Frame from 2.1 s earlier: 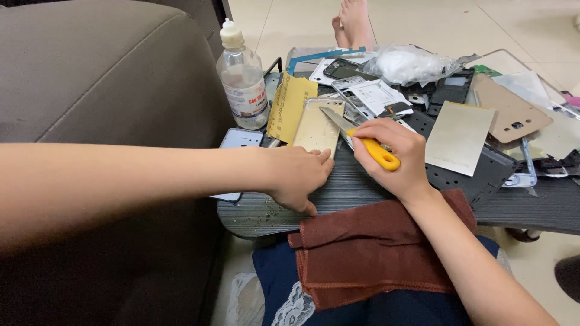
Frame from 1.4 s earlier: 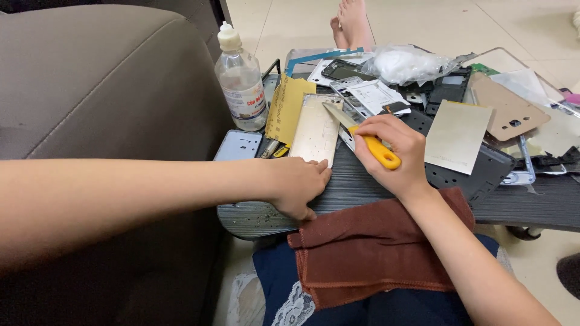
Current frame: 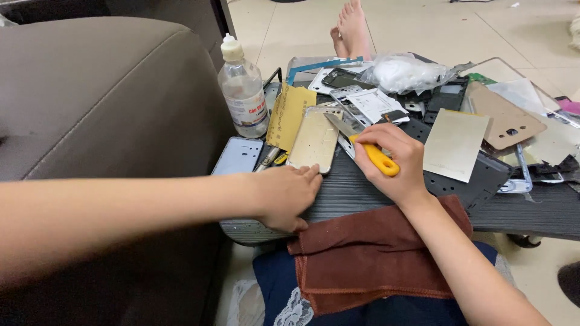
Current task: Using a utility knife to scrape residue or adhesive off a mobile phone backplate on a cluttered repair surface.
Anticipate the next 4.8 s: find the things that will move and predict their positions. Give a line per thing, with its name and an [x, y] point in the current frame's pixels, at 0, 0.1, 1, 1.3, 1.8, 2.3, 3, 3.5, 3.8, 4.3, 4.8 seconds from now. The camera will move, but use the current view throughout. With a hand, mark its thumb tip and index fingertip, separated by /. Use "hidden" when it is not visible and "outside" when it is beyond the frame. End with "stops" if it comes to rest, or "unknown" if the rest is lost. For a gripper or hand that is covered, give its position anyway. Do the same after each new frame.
left hand: [301, 224]/[315, 177] [294, 219]/[308, 174] [304, 222]/[315, 177] [297, 221]/[310, 178] [297, 208]/[308, 162] [302, 219]/[320, 168] [300, 210]/[317, 158] [300, 220]/[315, 172] [290, 221]/[305, 171] [302, 222]/[318, 171] [291, 216]/[302, 170]

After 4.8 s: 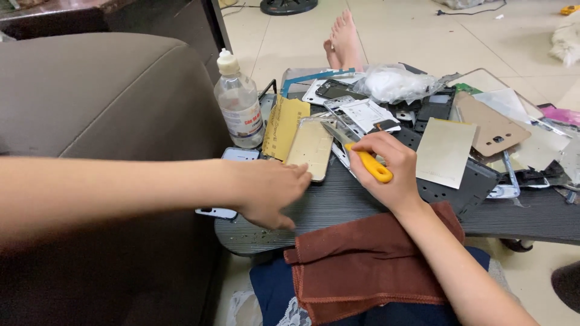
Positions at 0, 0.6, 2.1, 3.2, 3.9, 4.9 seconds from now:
left hand: [290, 223]/[301, 178] [298, 228]/[316, 179] [299, 231]/[304, 192] [311, 223]/[312, 189] [294, 200]/[288, 174] [303, 200]/[297, 173]

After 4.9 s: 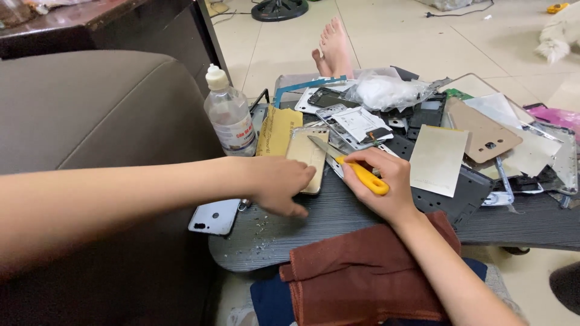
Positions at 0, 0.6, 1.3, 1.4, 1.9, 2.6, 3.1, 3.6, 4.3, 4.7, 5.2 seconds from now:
left hand: [295, 216]/[288, 187] [293, 234]/[287, 202] [306, 242]/[303, 208] [306, 244]/[304, 208] [311, 195]/[297, 169] [330, 210]/[322, 179] [314, 223]/[308, 188] [308, 229]/[309, 192] [293, 202]/[287, 174] [301, 206]/[292, 180] [296, 200]/[287, 174]

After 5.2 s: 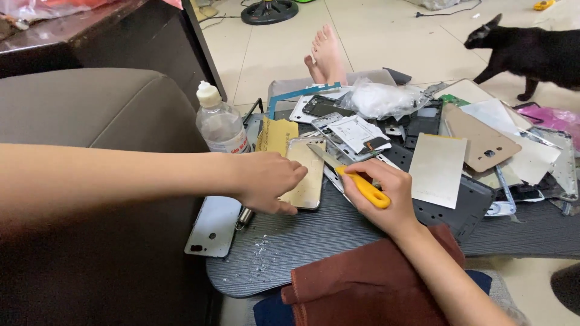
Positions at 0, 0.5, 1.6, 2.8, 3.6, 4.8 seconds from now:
left hand: [294, 210]/[284, 183] [304, 224]/[295, 191] [294, 245]/[293, 202] [287, 239]/[284, 196] [323, 252]/[310, 208] [328, 241]/[319, 199]

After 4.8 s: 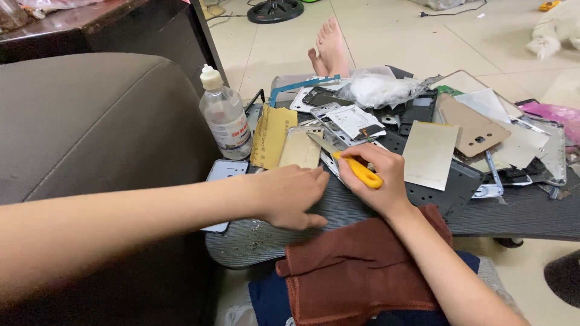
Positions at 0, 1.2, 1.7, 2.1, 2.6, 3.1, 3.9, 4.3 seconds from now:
yellow-handled utility knife: [344, 160] [345, 156] [345, 157] [347, 158] [344, 158] [350, 157] [360, 145] [361, 148]
left hand: [322, 222]/[315, 185] [293, 181]/[293, 148] [312, 198]/[305, 168] [313, 212]/[305, 179] [323, 218]/[309, 183] [336, 218]/[311, 199] [322, 180]/[284, 160] [321, 184]/[285, 160]
right hand: [342, 162]/[342, 156] [342, 158]/[341, 153] [343, 159]/[342, 153] [343, 161]/[343, 155] [341, 162]/[342, 157] [347, 157]/[348, 154] [374, 130]/[375, 136] [377, 127]/[374, 134]

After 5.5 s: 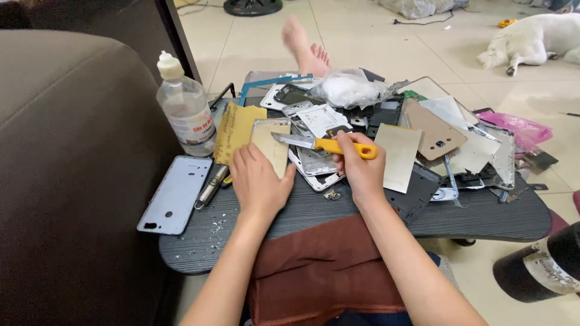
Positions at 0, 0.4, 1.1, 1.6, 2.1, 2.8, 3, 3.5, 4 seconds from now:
yellow-handled utility knife: [324, 145] [323, 142] [309, 143] [307, 142] [304, 143] [304, 143] [305, 143] [309, 140] [294, 150]
right hand: [338, 133]/[334, 138] [330, 139]/[337, 139] [319, 144]/[324, 140] [316, 148]/[319, 140] [311, 149]/[316, 140] [314, 151]/[318, 138] [312, 152]/[319, 139] [319, 144]/[324, 135] [301, 161]/[306, 149]

